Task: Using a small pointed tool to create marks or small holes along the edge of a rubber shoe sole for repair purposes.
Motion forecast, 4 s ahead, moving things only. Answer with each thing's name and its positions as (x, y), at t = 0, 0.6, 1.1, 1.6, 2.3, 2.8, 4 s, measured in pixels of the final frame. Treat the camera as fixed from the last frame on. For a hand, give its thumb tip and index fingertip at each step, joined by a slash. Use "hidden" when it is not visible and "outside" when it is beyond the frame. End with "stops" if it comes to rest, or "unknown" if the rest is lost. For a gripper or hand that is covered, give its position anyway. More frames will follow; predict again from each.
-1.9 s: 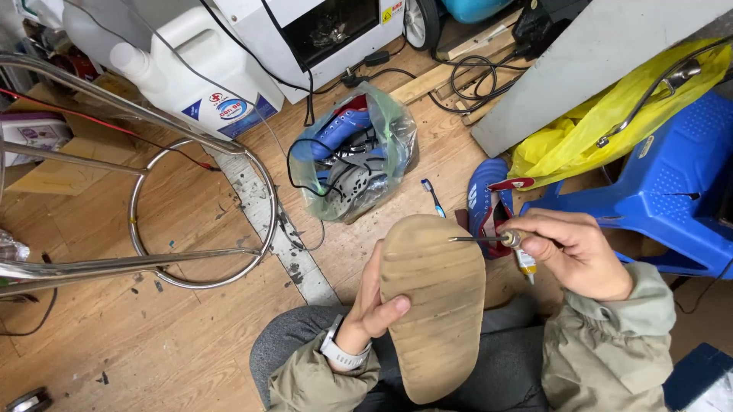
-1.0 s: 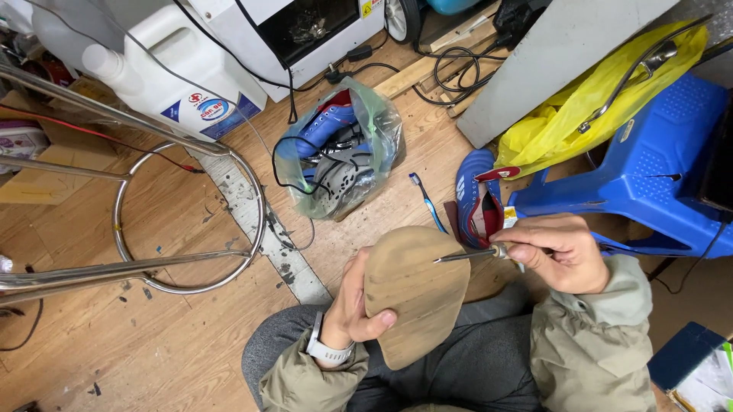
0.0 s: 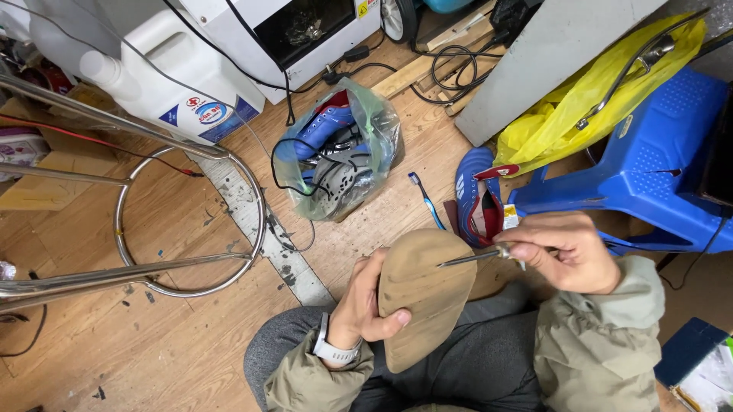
tan shoe insole: (425, 295) (423, 293) (423, 294) (418, 293) (410, 274) stops
pointed metal awl: (503, 250) (467, 269) (484, 264) (534, 242) (515, 236) (449, 275) (508, 223)
left hand: (406, 317)/(408, 262) (410, 312)/(409, 258) (405, 311)/(406, 256) (399, 309)/(400, 254) (402, 303)/(382, 255) (411, 304)/(387, 259) (414, 316)/(379, 267)
right hand: (508, 254)/(498, 242) (472, 276)/(468, 259) (489, 274)/(481, 253) (546, 250)/(537, 231) (522, 248)/(520, 231) (447, 284)/(447, 268) (519, 225)/(511, 214)

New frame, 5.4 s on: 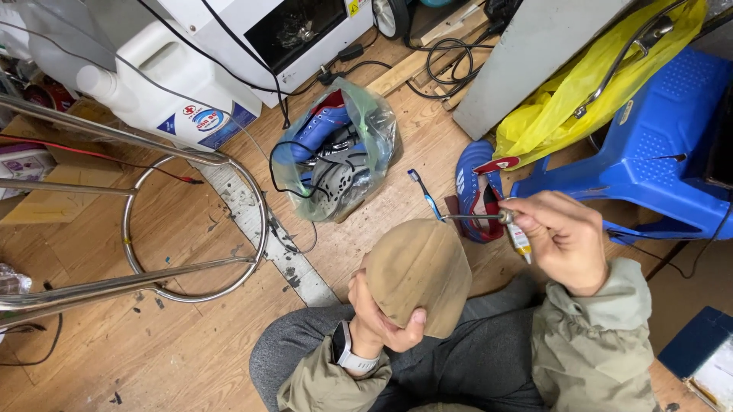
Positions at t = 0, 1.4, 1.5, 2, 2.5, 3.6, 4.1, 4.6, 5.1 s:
tan shoe insole: (420, 275) (423, 277) (424, 275) (426, 278) (434, 294) (437, 292) stops
pointed metal awl: (504, 216) (462, 259) (461, 254) (492, 212) (479, 240) (471, 245) (500, 220) (490, 228) (475, 246)
left hand: (420, 309)/(394, 264) (417, 302)/(394, 262) (417, 302)/(394, 261) (417, 301)/(394, 264) (415, 309)/(405, 256) (431, 314)/(418, 264) stops
right hand: (512, 216)/(505, 204) (470, 265)/(456, 250) (466, 257)/(453, 244) (498, 215)/(493, 199) (486, 243)/(476, 230) (476, 248)/(465, 234) (506, 224)/(497, 211) (499, 227)/(487, 216) (482, 247)/(469, 235)

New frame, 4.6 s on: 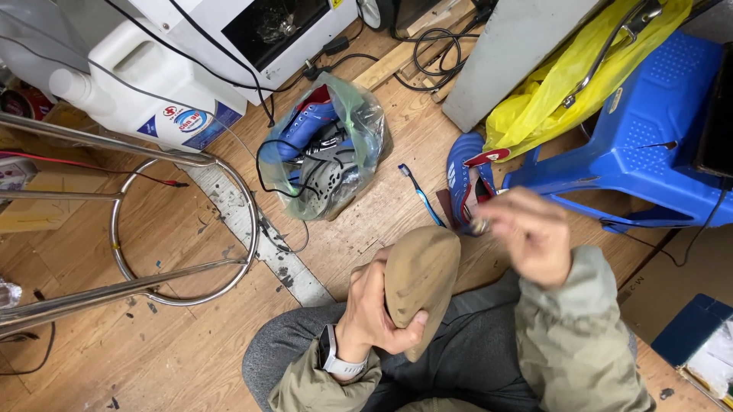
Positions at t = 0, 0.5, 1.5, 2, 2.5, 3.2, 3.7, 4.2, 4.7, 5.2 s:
tan shoe insole: (424, 288) (422, 288) (410, 284) (415, 287) (415, 291) (410, 297) (410, 294) (407, 292) stops
pointed metal awl: (478, 225) (463, 245) (479, 242) (454, 250) (479, 214) (481, 205) (466, 233) (466, 221) (469, 223) (462, 223)
left hand: (422, 315)/(404, 270) (420, 315)/(404, 267) (407, 307)/(389, 258) (409, 309)/(394, 262) (398, 309)/(386, 253) (387, 306)/(376, 251) (386, 303)/(373, 249) (384, 300)/(369, 247) (378, 299)/(366, 241) (378, 298)/(366, 242)
right hand: (487, 225)/(475, 214) (470, 245)/(457, 234) (487, 240)/(474, 230) (460, 253)/(448, 238) (485, 213)/(477, 202) (487, 206)/(480, 195) (475, 234)/(464, 221) (472, 220)/(463, 210) (474, 223)/(466, 211) (466, 225)/(458, 213)

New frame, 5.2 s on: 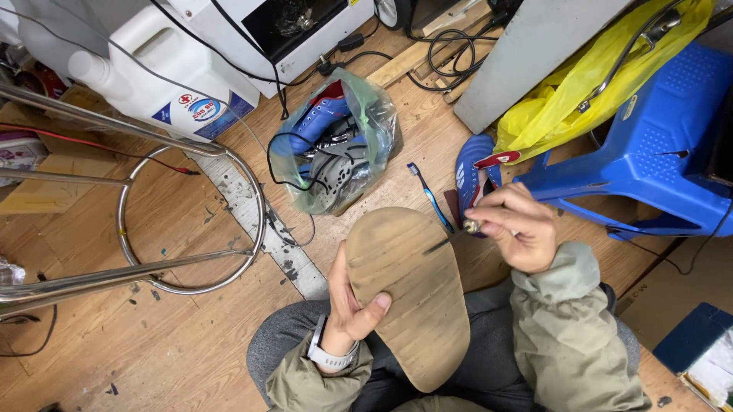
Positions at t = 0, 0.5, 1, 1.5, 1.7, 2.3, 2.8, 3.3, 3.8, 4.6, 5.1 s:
pointed metal awl: (471, 225) (477, 219) (453, 241) (476, 217) (460, 238) (467, 222) (438, 262) (456, 230) (438, 261) (419, 275) (443, 236)
left hand: (386, 297)/(375, 240) (400, 297)/(383, 258) (403, 298)/(385, 259) (401, 299)/(382, 263) (402, 299)/(384, 259) (364, 286)/(374, 247) (330, 261)/(355, 273) (321, 251)/(353, 241) (332, 247)/(338, 265) (340, 245)/(347, 279) (337, 245)/(345, 279)
right hand: (475, 228)/(467, 216) (489, 217)/(476, 210) (462, 242)/(447, 232) (487, 214)/(471, 207) (471, 237)/(456, 228) (477, 219)/(464, 213) (447, 261)/(430, 251) (465, 227)/(451, 222) (445, 259)/(430, 250) (426, 276)/(411, 264) (451, 235)/(440, 228)

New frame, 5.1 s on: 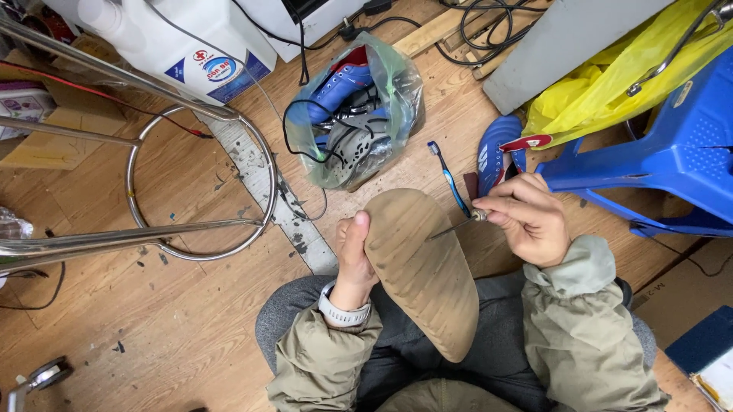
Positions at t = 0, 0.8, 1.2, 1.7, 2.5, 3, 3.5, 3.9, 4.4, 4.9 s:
tan shoe insole: (423, 272) (425, 272) (425, 271) (424, 272) (423, 267) (408, 251) (407, 249) (409, 249) (413, 254) (416, 262)
pointed metal awl: (478, 214) (474, 226) (468, 233) (467, 234) (466, 228) (468, 231) (469, 234) (466, 243) (471, 232) (482, 207)
left hand: (359, 216)/(365, 251) (358, 224)/(358, 256) (361, 224)/(362, 258) (358, 226)/(362, 258) (349, 227)/(353, 255) (342, 242)/(355, 272) (338, 244)/(354, 270) (336, 245)/(351, 270) (335, 238)/(350, 261) (335, 231)/(351, 248)
right hand: (487, 213)/(474, 205) (486, 224)/(469, 216) (479, 230)/(460, 221) (476, 229)/(460, 224) (476, 224)/(461, 217) (479, 231)/(465, 223) (479, 230)/(466, 223) (475, 241)/(460, 230) (483, 228)/(467, 220) (494, 201)/(479, 197)

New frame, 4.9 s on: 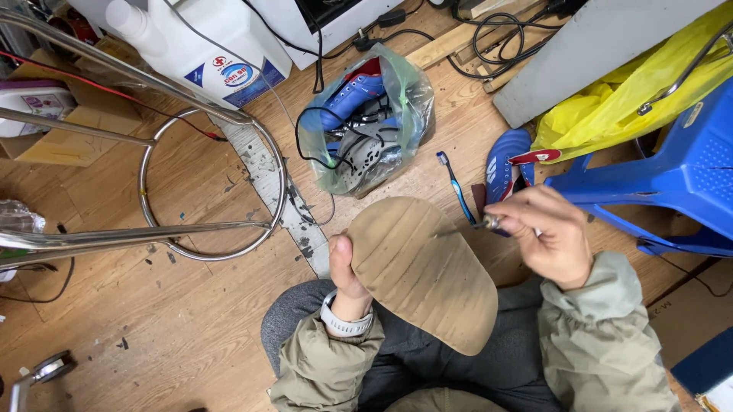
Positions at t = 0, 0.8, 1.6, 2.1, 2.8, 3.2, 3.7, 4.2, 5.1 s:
pointed metal awl: (490, 221) (467, 242) (471, 247) (527, 193) (511, 217) (454, 262) (465, 257) (460, 266) (479, 240)
left hand: (344, 241)/(359, 258) (344, 223)/(363, 237) (345, 222)/(373, 227) (344, 224)/(380, 217) (341, 229)/(377, 217) (340, 230)/(373, 217) (342, 231)/(372, 220) (340, 231)/(371, 220) (334, 235)/(368, 219)
right hand: (502, 216)/(487, 212) (470, 236)/(458, 231) (479, 243)/(465, 240) (535, 190)/(530, 181) (515, 218)/(511, 206) (467, 255)/(449, 252) (476, 253)/(459, 248) (471, 260)/(453, 257) (488, 240)/(478, 228)

